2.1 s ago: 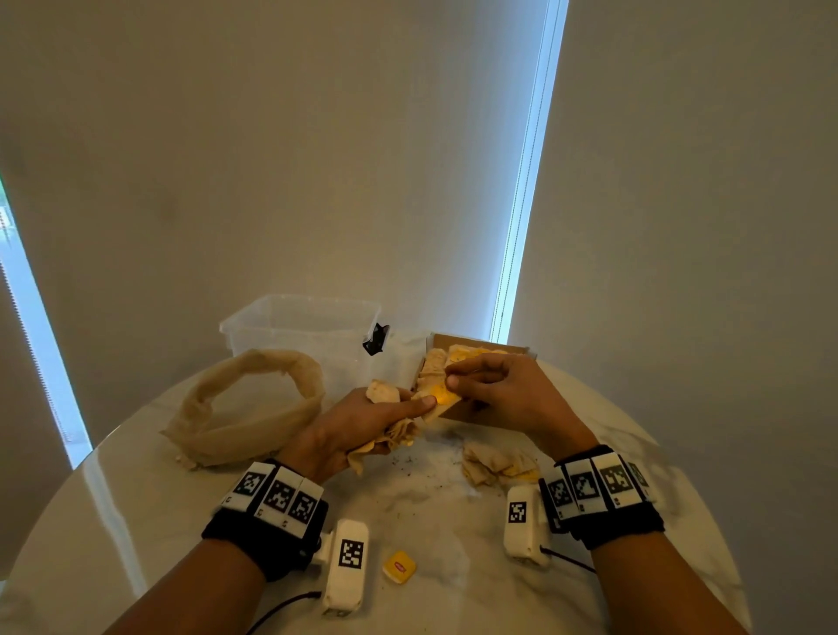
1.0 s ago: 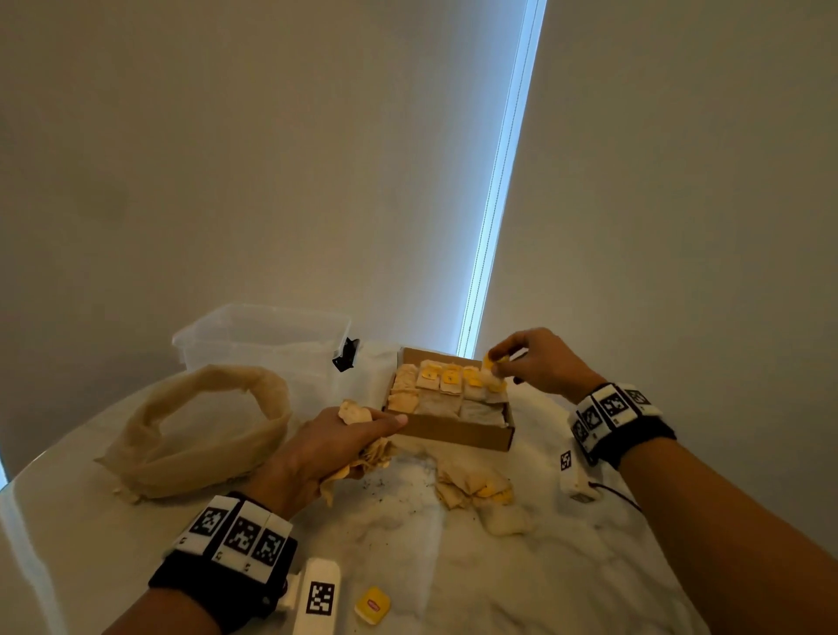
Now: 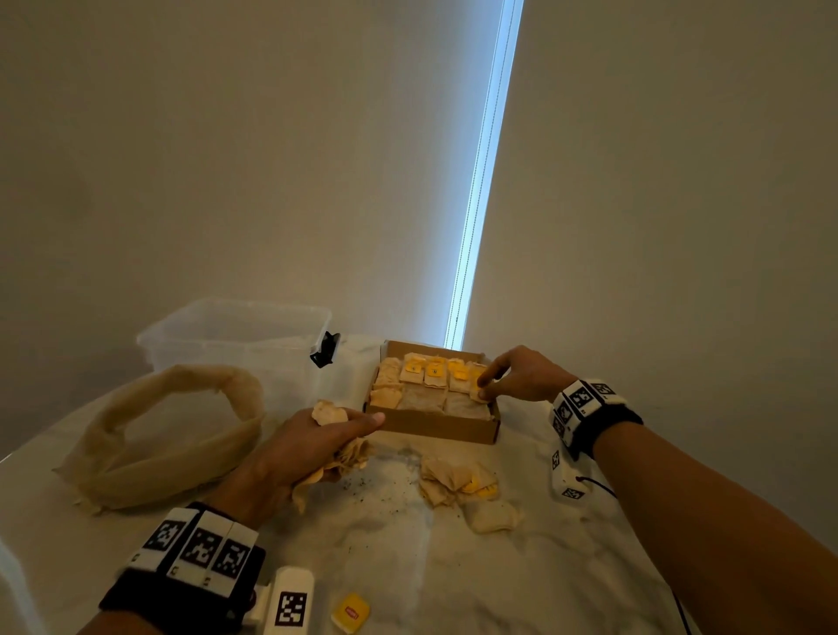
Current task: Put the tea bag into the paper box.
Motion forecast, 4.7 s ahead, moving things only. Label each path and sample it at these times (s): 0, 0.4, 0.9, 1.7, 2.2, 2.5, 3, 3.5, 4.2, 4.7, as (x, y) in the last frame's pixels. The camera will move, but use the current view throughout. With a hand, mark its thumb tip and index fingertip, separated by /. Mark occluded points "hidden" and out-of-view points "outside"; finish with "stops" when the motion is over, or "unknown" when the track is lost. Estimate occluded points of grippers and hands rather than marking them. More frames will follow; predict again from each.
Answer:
bunch of tea bags: (335, 445) (334, 434) (326, 428) (324, 436) (325, 428) (317, 429) (323, 431) (323, 426) (343, 422) (344, 420)
tea bag with yellow tag: hidden hidden hidden (372, 399) (382, 382) (363, 391) (376, 419) (384, 419) (462, 378) (459, 376)
left hand: (381, 408)/(382, 416) (368, 389)/(377, 413) (354, 380)/(361, 414) (353, 379)/(357, 410) (364, 386)/(372, 378) (362, 383)/(359, 413) (374, 401)/(375, 411) (381, 408)/(379, 413) (389, 403)/(388, 394) (388, 397)/(390, 394)
right hand: (481, 393)/(478, 383) (458, 354)/(454, 342) (360, 429)/(360, 402) (395, 390)/(385, 380) (397, 386)/(389, 374) (381, 401)/(378, 382) (387, 402)/(383, 386) (394, 408)/(383, 393) (464, 379)/(463, 361) (454, 386)/(456, 371)

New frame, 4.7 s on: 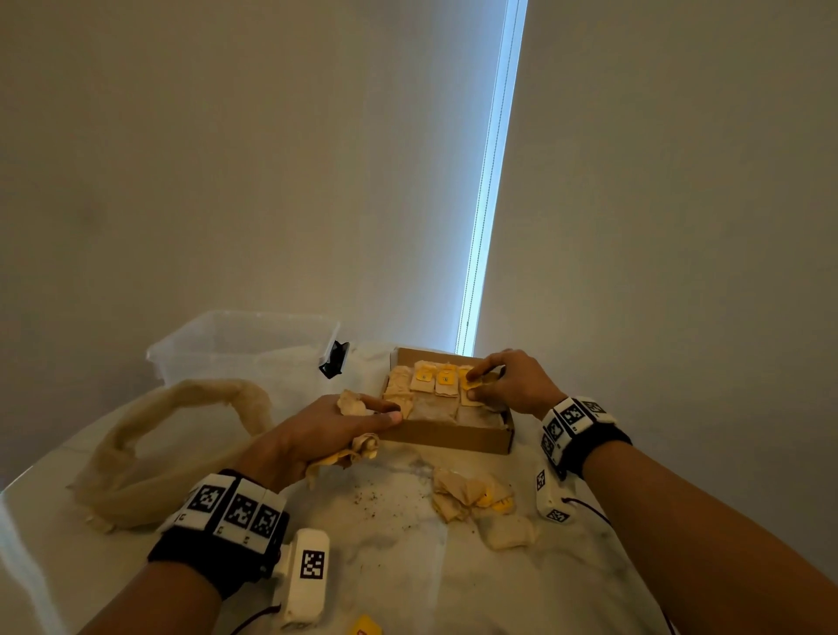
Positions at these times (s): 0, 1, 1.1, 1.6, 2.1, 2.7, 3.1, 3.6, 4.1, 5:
bunch of tea bags: (354, 433) (331, 434) (327, 436) (334, 435) (334, 421) (368, 433) (383, 424) (363, 445) (358, 457) (352, 461)
tea bag with yellow tag: hidden hidden hidden (389, 389) (385, 395) (405, 406) (416, 409) (494, 380) (456, 393) (433, 397)
left hand: (398, 409)/(400, 406) (355, 392)/(359, 415) (355, 393)/(354, 414) (365, 385)/(376, 409) (372, 385)/(375, 392) (414, 409)/(413, 407) (427, 406)/(424, 414) (404, 433)/(401, 413) (392, 432)/(392, 439) (386, 431)/(389, 430)
right hand: (466, 395)/(467, 379) (357, 436)/(357, 405) (363, 432)/(361, 407) (402, 386)/(406, 368) (409, 396)/(403, 377) (407, 393)/(411, 375) (422, 404)/(414, 392) (506, 369)/(497, 356) (450, 400)/(443, 381) (433, 408)/(431, 386)

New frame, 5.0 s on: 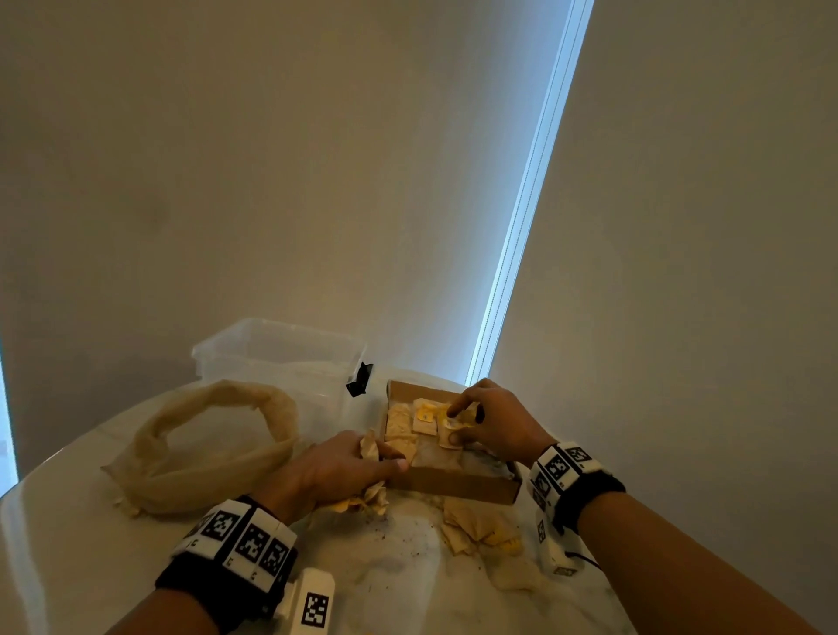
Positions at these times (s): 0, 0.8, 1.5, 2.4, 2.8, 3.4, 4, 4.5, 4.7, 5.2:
bunch of tea bags: (369, 481) (356, 438) (350, 452) (363, 459) (359, 457) (357, 457) (358, 458) (358, 453) (352, 451) (344, 455)
tea bag with yellow tag: hidden hidden (392, 443) (408, 440) (434, 423) (427, 421) stops
left hand: (406, 455)/(407, 454) (365, 384)/(389, 412) (374, 402)/(379, 427) (405, 437)/(400, 437) (395, 438)/(397, 431) (388, 435)/(392, 432) (389, 434)/(392, 432) (377, 403)/(388, 433) (370, 398)/(384, 429) (374, 411)/(381, 433)
right hand: (450, 439)/(449, 417) (373, 448)/(376, 425) (396, 439)/(399, 420) (419, 433)/(413, 421) (447, 414)/(442, 396) (426, 425)/(422, 408) (422, 438)/(424, 418) (407, 422)/(407, 407) (379, 459)/(384, 426) (391, 443)/(389, 429)

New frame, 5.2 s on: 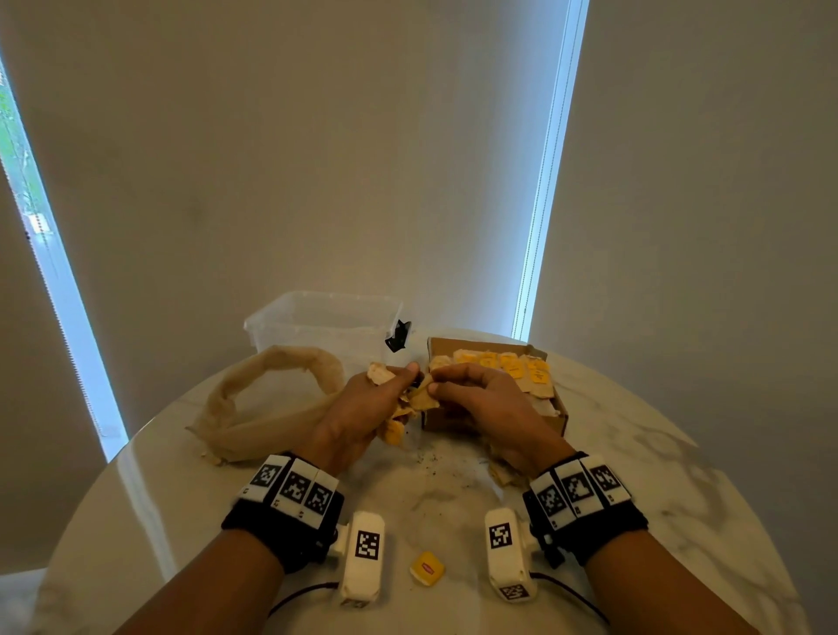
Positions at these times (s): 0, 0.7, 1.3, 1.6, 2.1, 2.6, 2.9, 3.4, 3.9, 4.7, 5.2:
plain beige tea bag: (423, 395) (444, 379) (448, 414) (448, 385) (450, 405) (453, 395) (447, 386) (440, 389) (435, 393) hidden hidden
left hand: (413, 361)/(422, 382) (426, 369)/(427, 375) (438, 394)/(440, 394) (441, 382)/(438, 381) (439, 398)/(440, 392) (436, 389)/(438, 370) (432, 382)/(431, 366) (416, 370)/(416, 365) (417, 373)/(420, 371) (419, 374)/(419, 370) (393, 340)/(414, 373)
right hand: (432, 388)/(429, 376) (458, 381)/(459, 365) (454, 417)/(450, 407) (455, 390)/(454, 376) (452, 398)/(445, 382) (451, 397)/(448, 376) (453, 383)/(448, 365) (441, 382)/(430, 382) (440, 406)/(429, 393) (432, 399)/(433, 393) (409, 369)/(419, 368)

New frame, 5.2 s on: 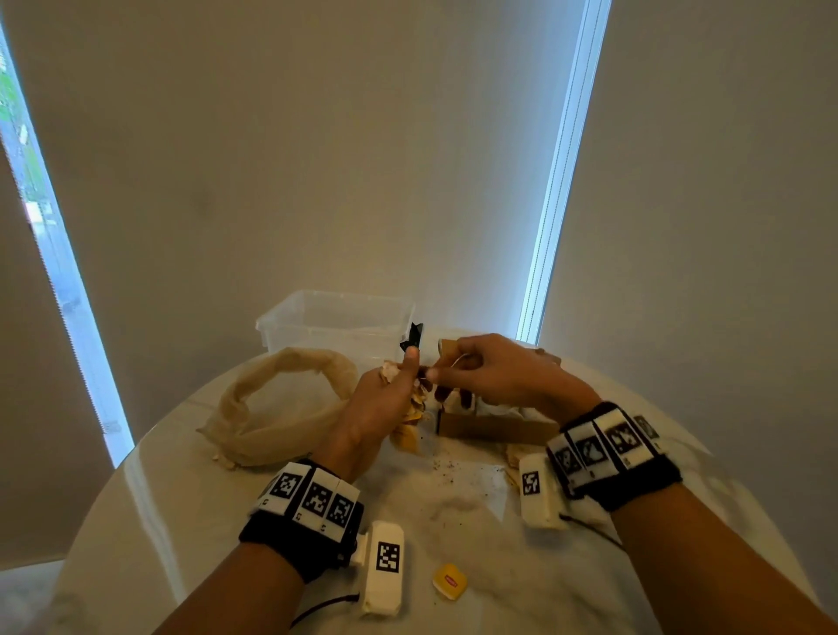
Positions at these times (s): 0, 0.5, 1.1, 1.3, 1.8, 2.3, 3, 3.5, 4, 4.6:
bunch of tea bags: (407, 403) (405, 380) (418, 389) (417, 390) (413, 385) (410, 386) (413, 390) (398, 380) stops
tea bag with yellow tag: hidden (433, 422) (473, 386) (471, 389) (517, 353) (562, 385) (561, 385) (569, 385) stops
tea bag with yellow tag: hidden hidden hidden hidden hidden hidden hidden (420, 394) (454, 380) (454, 383)
left hand: (411, 343)/(432, 377) (396, 334)/(432, 360) (456, 370)/(455, 369) (456, 371)/(455, 372) (449, 369)/(451, 372) (445, 369)/(447, 373) (440, 358)/(449, 379) (402, 346)/(436, 366) (418, 332)/(436, 369) (442, 360)/(438, 362)
right hand: (429, 374)/(438, 373) (439, 420)/(442, 397) (484, 371)/(491, 354) (480, 371)/(481, 358) (520, 349)/(521, 332) (565, 388)/(558, 371) (559, 388)/(554, 371) (429, 415)/(428, 388) (461, 383)/(463, 368) (469, 383)/(470, 364)

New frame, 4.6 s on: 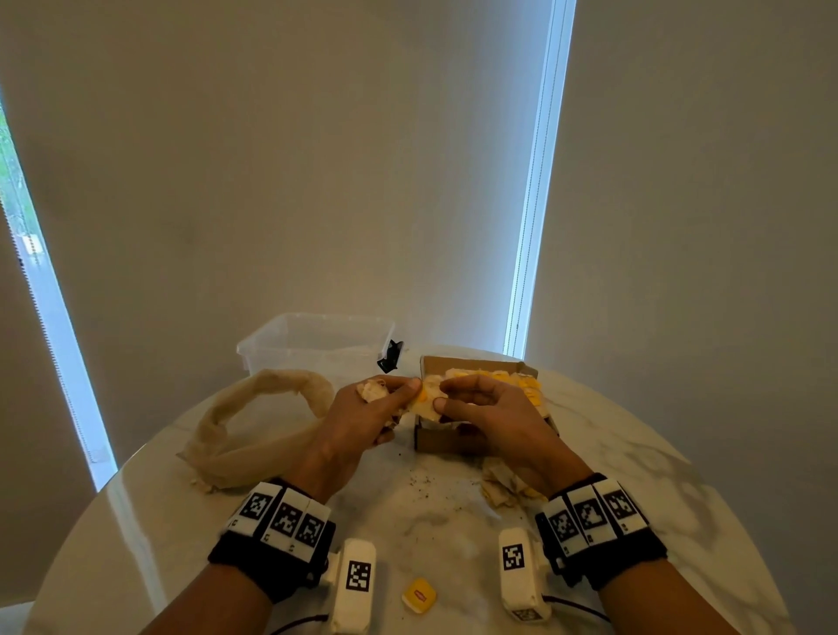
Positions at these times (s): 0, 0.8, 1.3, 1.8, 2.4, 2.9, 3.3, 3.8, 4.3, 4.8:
bunch of tea bags: (376, 398) (384, 403) (388, 403) (391, 405) (388, 405) (389, 408) (387, 407) (389, 409) (392, 416) (396, 423)
tea bag with yellow tag: (426, 399) (433, 408) (438, 409) (436, 410) (438, 409) (508, 380) (514, 395) (514, 395) (510, 393) (506, 390)
left hand: (413, 378)/(412, 379) (424, 393)/(423, 387) (431, 404)/(427, 388) (430, 405)/(430, 402) (431, 409)/(425, 401) (424, 394)/(423, 396) (421, 396)/(420, 398) (418, 393)/(422, 404) (390, 366)/(417, 396) (405, 374)/(427, 399)
right hand: (439, 399)/(441, 380) (440, 400)/(441, 375) (442, 397)/(444, 376) (448, 401)/(439, 392) (448, 397)/(442, 380) (510, 381)/(501, 363) (514, 408)/(504, 390) (511, 402)/(505, 385) (413, 406)/(407, 385) (426, 410)/(425, 395)

